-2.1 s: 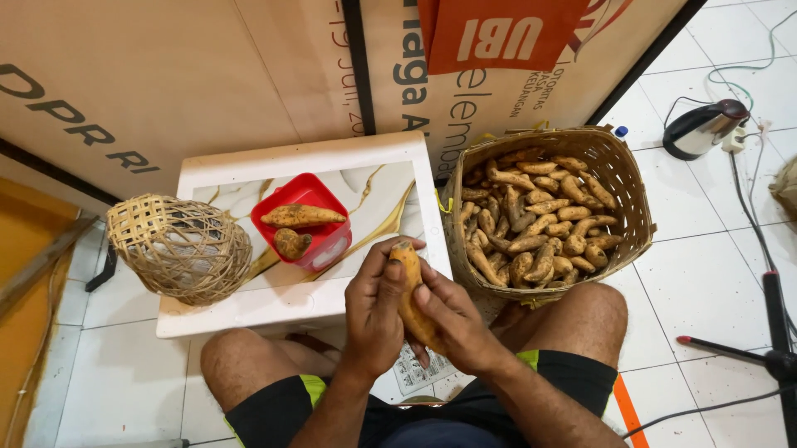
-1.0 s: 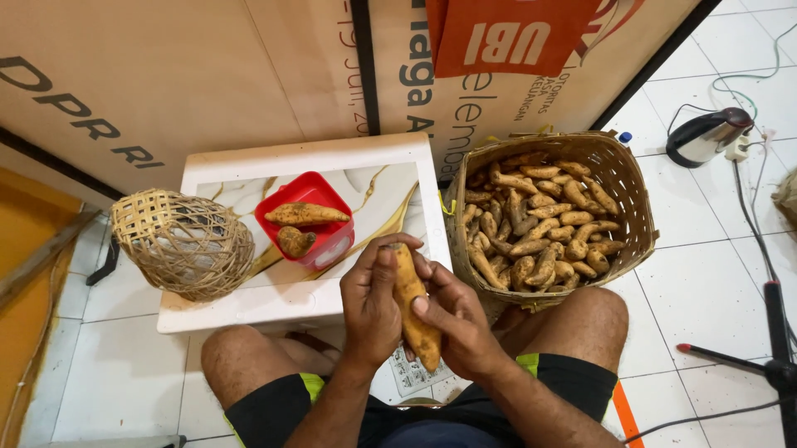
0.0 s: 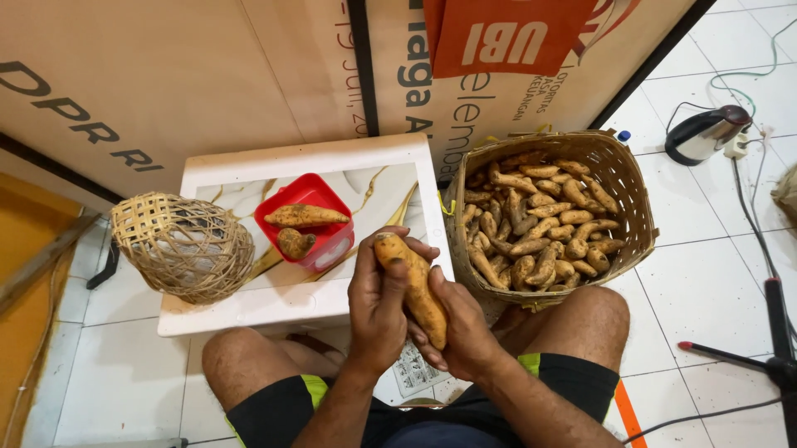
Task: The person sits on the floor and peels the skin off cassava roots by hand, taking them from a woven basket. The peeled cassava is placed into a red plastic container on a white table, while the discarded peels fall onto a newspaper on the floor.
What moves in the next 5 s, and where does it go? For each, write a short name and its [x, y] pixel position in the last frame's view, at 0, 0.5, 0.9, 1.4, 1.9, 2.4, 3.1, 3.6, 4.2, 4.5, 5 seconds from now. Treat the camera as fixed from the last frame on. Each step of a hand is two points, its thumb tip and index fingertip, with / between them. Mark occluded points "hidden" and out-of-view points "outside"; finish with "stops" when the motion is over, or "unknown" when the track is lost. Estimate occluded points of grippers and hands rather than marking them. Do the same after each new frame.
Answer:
long yellow-brown tuber: [416, 289] [419, 270] [424, 274] [416, 266] [406, 274] [401, 274] [408, 275] [410, 259] [427, 294] stops
left hand: [403, 262]/[407, 231] [429, 274]/[416, 228] [427, 275]/[437, 246] [410, 257]/[409, 213] [382, 246]/[409, 231] [371, 249]/[403, 228] [387, 262]/[367, 218] [392, 266]/[423, 257] [402, 267]/[445, 272] [405, 265]/[440, 244] [408, 265]/[437, 273]
right hand: [442, 268]/[412, 313] [448, 279]/[416, 267] [438, 284]/[407, 276] [429, 293]/[405, 276] [410, 321]/[399, 259] [409, 310]/[393, 268] [405, 310]/[435, 270] [412, 285]/[422, 238] [440, 303]/[422, 235] [425, 270]/[437, 235] [430, 272]/[437, 230]

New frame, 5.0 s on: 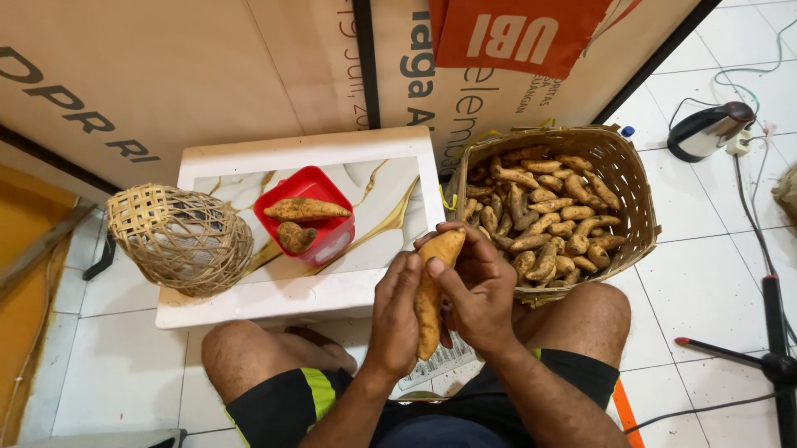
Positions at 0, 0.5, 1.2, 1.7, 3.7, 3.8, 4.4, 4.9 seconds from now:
long yellow-brown tuber: [432, 287] [441, 291] [446, 280] [442, 284] [480, 323] [467, 297] [455, 285] [458, 290]
left hand: [410, 261]/[439, 269] [418, 265]/[450, 253] [435, 273]/[462, 274] [427, 263]/[444, 311] [479, 351]/[478, 327] [477, 313]/[466, 289] [465, 307]/[449, 298] [471, 312]/[459, 302]
right hand: [432, 268]/[439, 225] [435, 254]/[437, 226] [455, 247]/[436, 221] [451, 259]/[420, 224] [460, 343]/[499, 350] [444, 289]/[480, 318] [435, 249]/[452, 287] [455, 250]/[483, 285]

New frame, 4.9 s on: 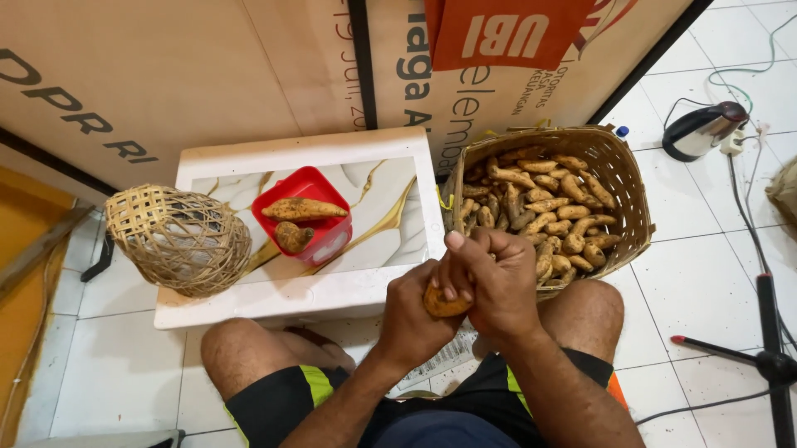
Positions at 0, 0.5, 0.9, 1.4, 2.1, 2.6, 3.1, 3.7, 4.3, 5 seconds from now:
long yellow-brown tuber: [455, 289] [448, 303] [466, 306] [458, 316] [456, 316] [452, 317] [461, 307] [453, 322] [452, 324] [446, 313]
left hand: [467, 311]/[455, 301] [465, 333]/[447, 328] [467, 332]/[465, 308] [471, 334]/[464, 315] [466, 370]/[455, 353] [463, 366]/[465, 345] [464, 330]/[448, 322] [460, 342]/[452, 326] [450, 386]/[464, 354] [458, 309]/[440, 300]
right hand: [451, 249]/[478, 283] [447, 273]/[482, 309] [436, 322]/[467, 328] [424, 345]/[449, 341] [430, 332]/[463, 342] [453, 316]/[480, 330] [428, 336]/[461, 339] [415, 342]/[443, 344] [434, 335]/[471, 339] [419, 330]/[442, 337]

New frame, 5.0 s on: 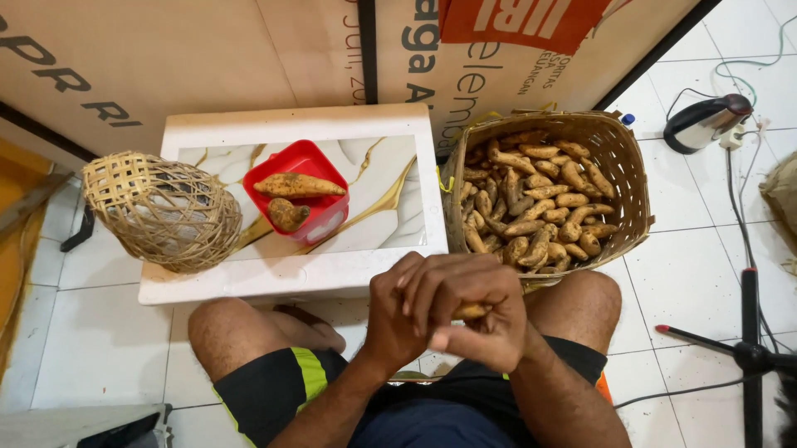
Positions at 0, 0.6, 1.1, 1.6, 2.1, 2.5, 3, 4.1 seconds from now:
long yellow-brown tuber: [453, 309] [448, 303] [458, 310] [442, 305] [411, 274] [447, 290] [422, 289] [433, 254]
left hand: [463, 302]/[444, 292] [457, 332]/[444, 315] [458, 329]/[454, 319] [459, 291]/[432, 304] [404, 250]/[401, 251] [433, 272]/[439, 260] [393, 278]/[388, 280] [427, 269]/[445, 244]
right hand: [429, 330]/[451, 337] [407, 332]/[438, 331] [444, 312]/[466, 322] [439, 290]/[456, 325] [427, 294]/[415, 248] [436, 327]/[433, 312] [401, 321]/[417, 313] [438, 262]/[447, 207]

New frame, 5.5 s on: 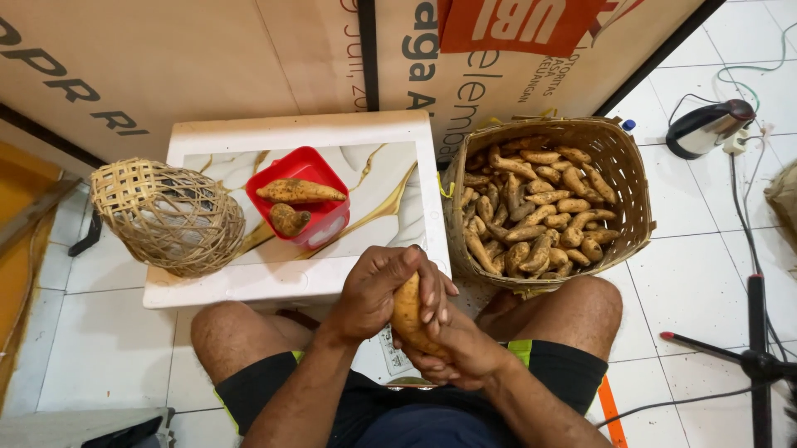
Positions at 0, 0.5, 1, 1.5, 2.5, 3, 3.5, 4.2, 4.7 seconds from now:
long yellow-brown tuber: [412, 311] [426, 298] [420, 285] [421, 279] [445, 277] [386, 254] [423, 265] [403, 248] [427, 291]
left hand: [413, 254]/[427, 300] [412, 259]/[439, 260] [428, 265]/[432, 255] [416, 262]/[435, 229] [436, 289]/[465, 278] [358, 246]/[397, 219] [424, 275]/[439, 253] [430, 275]/[406, 216] [411, 260]/[440, 247]
right hand: [428, 318]/[402, 341] [447, 273]/[419, 323] [434, 285]/[412, 299] [459, 272]/[430, 298] [451, 262]/[446, 237] [399, 316]/[407, 272] [439, 270]/[429, 210] [413, 297]/[419, 263] [430, 299]/[409, 311]

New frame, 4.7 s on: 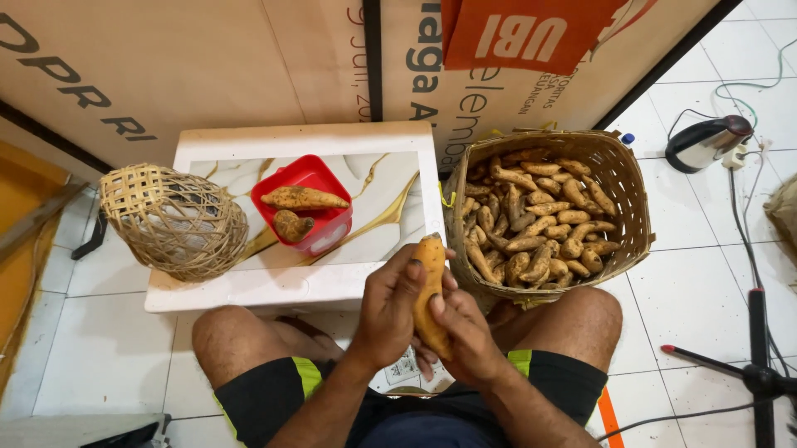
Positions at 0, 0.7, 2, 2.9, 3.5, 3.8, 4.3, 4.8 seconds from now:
long yellow-brown tuber: [430, 296] [427, 301] [412, 277] [415, 275] [432, 276] [427, 287] [427, 261] [433, 254]
left hand: [414, 265]/[443, 253] [423, 265]/[425, 239] [374, 246]/[429, 241] [414, 262]/[417, 221] [429, 273]/[404, 217] [427, 277]/[413, 225] [424, 256]/[402, 207] [422, 268]/[397, 203]
right hand: [433, 304]/[412, 317] [451, 279]/[411, 304] [421, 331]/[409, 299] [446, 292]/[418, 260] [447, 302]/[438, 265] [450, 291]/[415, 281] [427, 302]/[443, 258] [437, 294]/[446, 249]

